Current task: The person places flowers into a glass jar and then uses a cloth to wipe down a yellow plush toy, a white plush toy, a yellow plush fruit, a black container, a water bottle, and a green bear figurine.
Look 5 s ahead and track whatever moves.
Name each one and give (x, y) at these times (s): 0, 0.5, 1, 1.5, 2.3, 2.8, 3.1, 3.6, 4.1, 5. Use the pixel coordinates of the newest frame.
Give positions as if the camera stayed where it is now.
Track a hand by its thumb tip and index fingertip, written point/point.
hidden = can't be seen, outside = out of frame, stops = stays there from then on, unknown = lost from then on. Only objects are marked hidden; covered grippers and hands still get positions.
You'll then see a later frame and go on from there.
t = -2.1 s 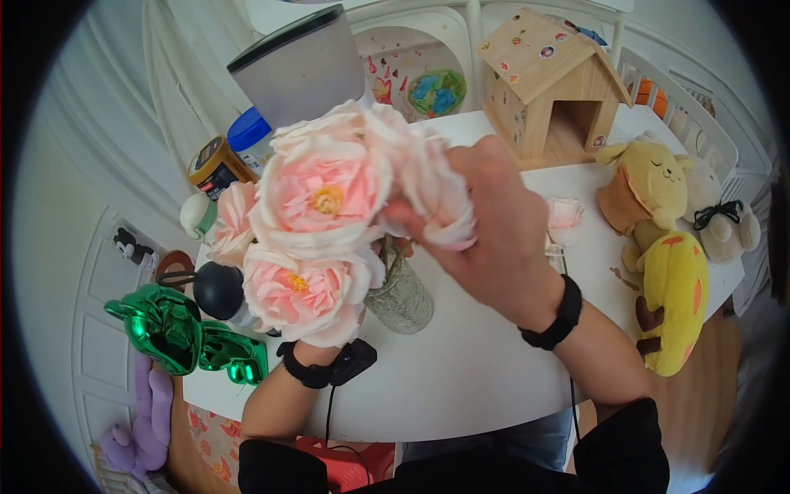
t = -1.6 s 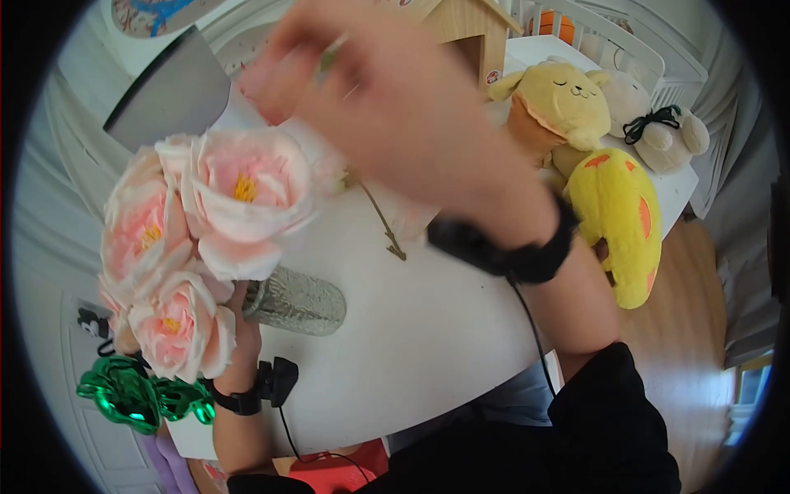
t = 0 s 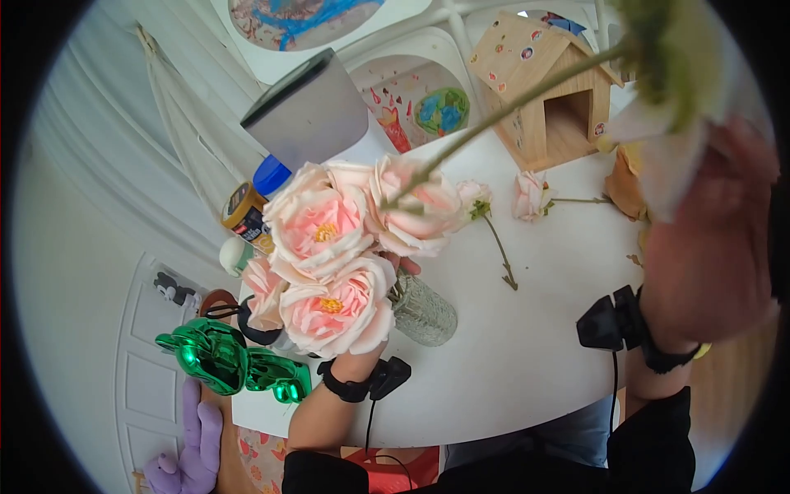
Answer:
large open pink rose: (673, 93) (434, 171) (415, 180) (400, 214) (383, 228) (369, 236) (380, 214) (400, 201) stops
small pink rose: (531, 195) (531, 195) (531, 195) (531, 195) (531, 195) (531, 195) (531, 195) hidden hidden (503, 197)
left hand: (390, 282)/(394, 244) (380, 281)/(374, 245) (373, 308)/(370, 267) (374, 313)/(365, 277) (376, 282)/(360, 253) (362, 280)/(353, 253) (364, 283)/(353, 250) (407, 274)/(401, 254) (406, 268)/(405, 260) (406, 265)/(402, 255)
right hand: (749, 183)/(738, 137) (493, 221)/(448, 202) (482, 247)/(439, 232) (457, 261)/(429, 261) (449, 273)/(432, 265) (411, 290)/(402, 241) (405, 269)/(390, 217) (448, 161)/(473, 152) (501, 206)/(497, 184) (516, 209)/(514, 192)

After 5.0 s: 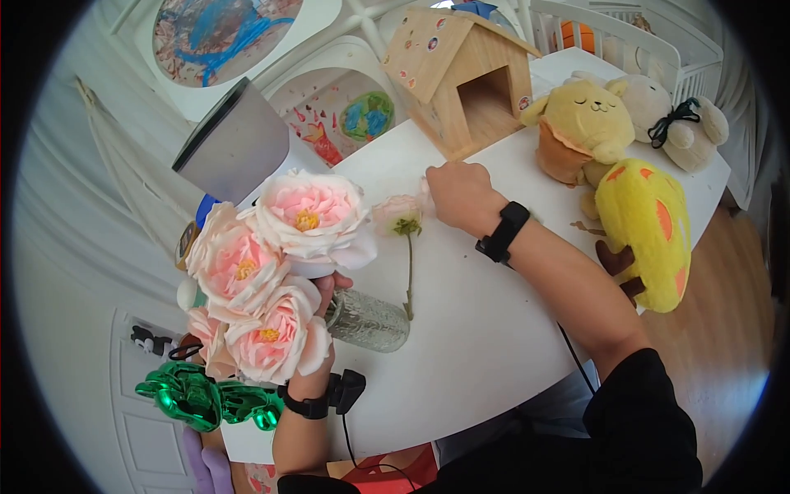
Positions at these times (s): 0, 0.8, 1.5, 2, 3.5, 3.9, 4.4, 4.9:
bunch of pink roses: (265, 282) (265, 282) (265, 282) (283, 274) (252, 266) (238, 276) (255, 272) (251, 268)
large open pink rose: (311, 220) (311, 220) (311, 220) (309, 201) (269, 177) stops
small pink rose: (427, 191) (282, 205) (303, 272) (331, 317) (297, 312) (285, 310) (284, 325) (284, 325)
left hand: (328, 279)/(323, 269) (313, 310)/(321, 278) (333, 261)/(341, 229) (275, 262)/(287, 226) (253, 308)/(232, 238) (235, 325)/(210, 229) (273, 351)/(248, 279) (288, 318)/(258, 260)
right hand: (444, 200)/(440, 184) (283, 250)/(270, 192) (308, 299)/(299, 233) (315, 224)/(312, 190) (334, 317)/(333, 314) (300, 311)/(257, 276) (308, 272)/(282, 267) (307, 265)/(290, 261)

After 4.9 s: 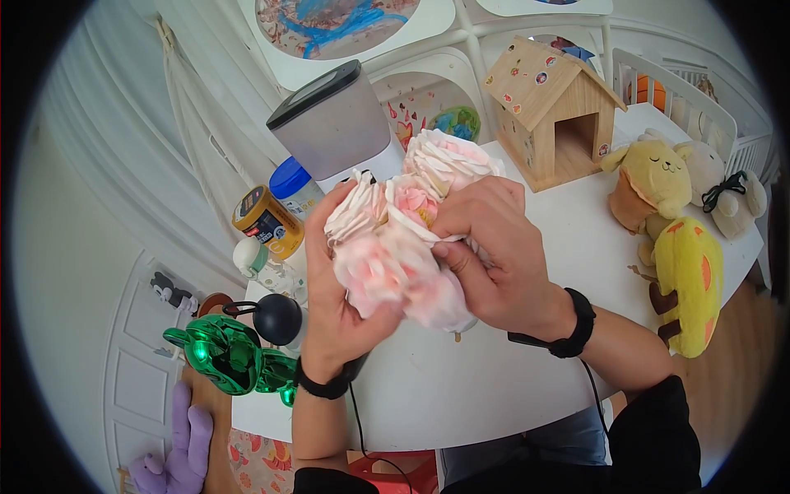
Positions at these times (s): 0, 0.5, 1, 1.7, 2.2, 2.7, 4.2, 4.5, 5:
bunch of pink roses: (407, 232) (402, 232) (397, 229) (383, 237) (397, 232) (388, 229) (413, 230) (421, 224) (434, 220)
left hand: (408, 292)/(390, 230) (369, 244)/(356, 213) (348, 234)/(318, 176) (345, 265)/(344, 199) (314, 245)/(323, 189) (352, 253)/(335, 183) (350, 235)/(370, 206) (328, 227)/(315, 200) (344, 239)/(360, 201)
right hand: (446, 244)/(443, 236) (445, 266)/(432, 257) (443, 258)/(422, 254) (429, 297)/(385, 226) (476, 222)/(472, 195) (431, 251)/(412, 229) (472, 318)/(468, 298) (497, 259)/(500, 246) (517, 217)/(514, 223)

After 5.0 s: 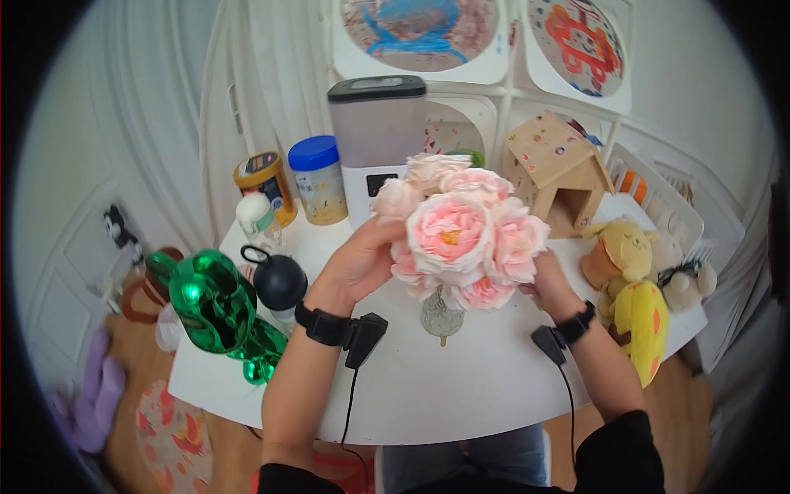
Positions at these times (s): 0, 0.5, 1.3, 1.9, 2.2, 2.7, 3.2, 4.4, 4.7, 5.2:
bunch of pink roses: (459, 232) (478, 231) (469, 238) (458, 243) (449, 247) (444, 240) (451, 242) (490, 254) (486, 253) (479, 255)
pink rose with long stem: hidden (714, 191) (516, 72) (416, 183) (431, 189) (450, 181) (452, 206) (501, 232) (505, 231) (536, 226)
left hand: (405, 218)/(413, 194) (459, 252)/(428, 208) (416, 268)/(412, 225) (408, 270)/(394, 222) (404, 271)/(392, 226) (405, 274)/(386, 218) (357, 225)/(340, 179) (420, 226)/(432, 189) (407, 204)/(423, 190) (380, 205)/(401, 200)
right hand: (517, 251)/(513, 256) (681, 205)/(648, 200) (509, 137)/(491, 116) (479, 195)/(461, 124) (459, 223)/(447, 181) (465, 219)/(469, 188) (543, 180)/(539, 155) (555, 262)/(553, 215) (553, 252)/(548, 213) (580, 267)/(590, 237)

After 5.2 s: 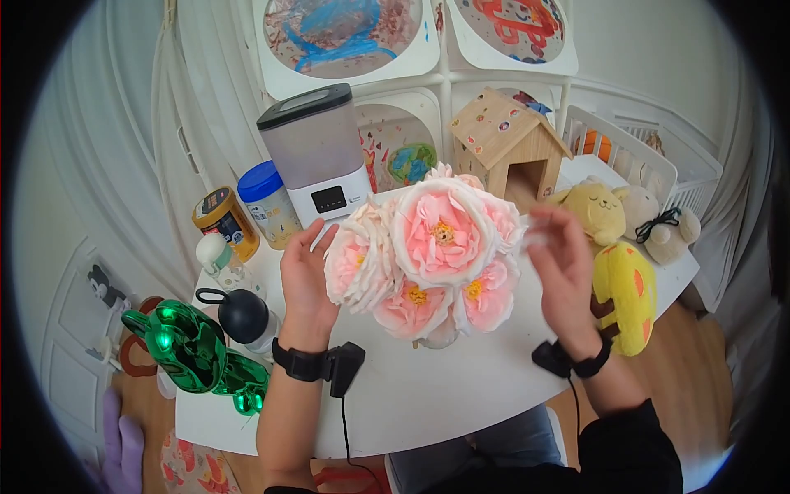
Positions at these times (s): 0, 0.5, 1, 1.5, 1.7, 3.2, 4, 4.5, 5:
textured glass jar: (437, 337) (437, 337) (437, 337) (437, 337) (437, 337) (437, 337) (422, 326) (414, 320) (417, 316)
bunch of pink roses: (426, 253) (418, 247) (407, 258) (404, 244) (404, 241) (418, 231) (411, 228) (391, 233) (396, 234)
left hand: (316, 224)/(340, 214) (384, 286)/(377, 234) (387, 259)/(372, 197) (398, 256)/(374, 204) (381, 251)/(343, 188) (373, 186)/(359, 176) (393, 280)/(389, 250) (395, 295)/(388, 263) (411, 286)/(397, 253)
right hand: (531, 247)/(536, 213) (476, 267)/(473, 241) (401, 210)/(405, 210) (364, 164)/(376, 165) (410, 124)/(420, 118) (456, 225)/(444, 196) (445, 287)/(459, 268) (485, 298)/(492, 269) (491, 302)/(486, 277)

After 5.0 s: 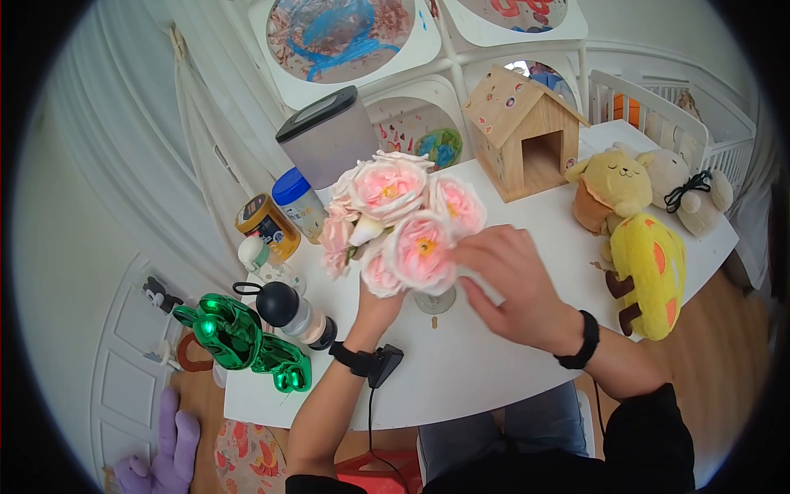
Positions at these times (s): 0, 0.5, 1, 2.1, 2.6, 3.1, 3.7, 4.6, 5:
textured glass jar: (433, 298) (439, 275) (439, 275) (439, 275) (439, 275) (439, 275) (439, 275) (441, 251) (438, 240)
bunch of pink roses: (401, 222) (402, 208) (393, 204) (421, 196) (423, 186) (418, 190) (409, 198) (421, 175) (417, 167)
left hand: (418, 269)/(404, 240) (341, 243)/(324, 223) (365, 220)/(336, 180) (356, 181)/(340, 156) (435, 225)/(441, 211) (428, 229)/(437, 221) (353, 195)/(369, 181) (397, 230)/(398, 214) (410, 221)/(402, 201)
right hand: (472, 282)/(459, 259) (485, 292)/(471, 278) (419, 230)/(415, 223) (490, 173)/(485, 157) (479, 177)/(478, 178) (466, 194)/(465, 190) (471, 196)/(471, 189) (431, 241)/(422, 206) (418, 233)/(421, 195)

